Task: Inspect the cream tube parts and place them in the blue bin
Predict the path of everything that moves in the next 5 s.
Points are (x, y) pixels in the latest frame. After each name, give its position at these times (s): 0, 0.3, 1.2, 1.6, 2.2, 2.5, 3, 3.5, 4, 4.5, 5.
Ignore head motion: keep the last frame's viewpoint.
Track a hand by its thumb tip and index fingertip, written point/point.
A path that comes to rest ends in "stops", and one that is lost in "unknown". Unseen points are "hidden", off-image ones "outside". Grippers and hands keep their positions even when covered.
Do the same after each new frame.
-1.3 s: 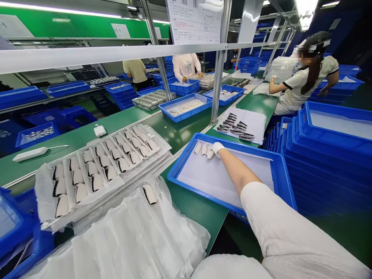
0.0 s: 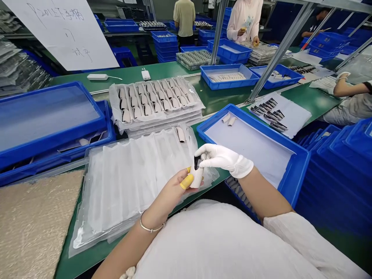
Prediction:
left hand: (195, 172)/(201, 172) (202, 178)/(204, 178) (191, 165)/(194, 175) (198, 175)/(196, 181) (185, 172)/(198, 173) (186, 175)/(199, 174) (192, 178)/(201, 177) (194, 177)/(203, 177) (195, 176)/(200, 175) (202, 178)/(200, 175) (205, 180)/(200, 174)
right hand: (200, 166)/(196, 156) (198, 168)/(196, 160) (189, 195)/(184, 163) (191, 198)/(187, 160) (195, 200)/(191, 163) (195, 202)/(192, 164) (202, 150)/(201, 143) (200, 154)/(200, 161) (198, 162)/(198, 161) (197, 160)/(199, 163) (193, 161)/(206, 167)

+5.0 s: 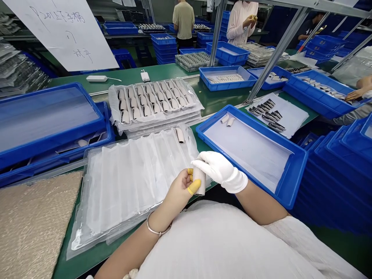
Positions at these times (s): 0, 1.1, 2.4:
cream tube part (two halves): (199, 180) (196, 172) (191, 171)
left hand: (204, 180)/(199, 174) (191, 170)/(198, 175) (186, 170)/(195, 173)
right hand: (192, 161)/(205, 167) (199, 152)/(192, 152) (194, 154)/(190, 154)

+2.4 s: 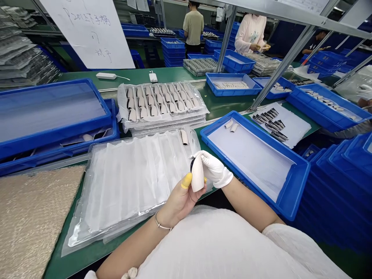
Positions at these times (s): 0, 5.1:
cream tube part (two halves): (197, 174) (188, 151)
left hand: (192, 172)/(200, 176) (189, 170)/(187, 163)

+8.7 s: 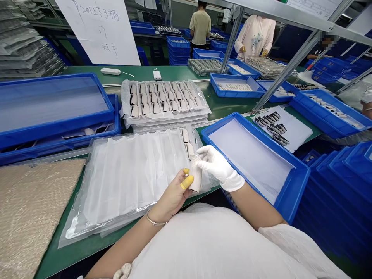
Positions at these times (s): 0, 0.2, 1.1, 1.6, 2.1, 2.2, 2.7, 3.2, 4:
cream tube part (two halves): (195, 174) (196, 175) (195, 176) (192, 172) (193, 174) (193, 175) (193, 174) (190, 173) (195, 164)
left hand: (194, 174)/(194, 175) (197, 175)/(195, 175) (199, 176)/(190, 176) (188, 173)/(199, 177) (187, 172)/(195, 174) (187, 174)/(196, 175) (187, 173)/(194, 174) (186, 169)/(196, 170) (169, 166)/(178, 169)
right hand: (195, 163)/(197, 153) (190, 165)/(197, 160) (191, 160)/(197, 167) (199, 153)/(196, 160) (191, 161)/(192, 153) (196, 155)/(195, 157) (196, 160)/(197, 150) (193, 159)/(191, 155) (193, 149)/(196, 153)

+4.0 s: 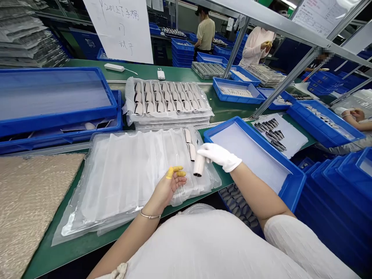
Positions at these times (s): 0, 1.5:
cream tube part (two halves): (199, 164) (198, 173)
right hand: (197, 149)/(200, 154) (196, 166)/(196, 165)

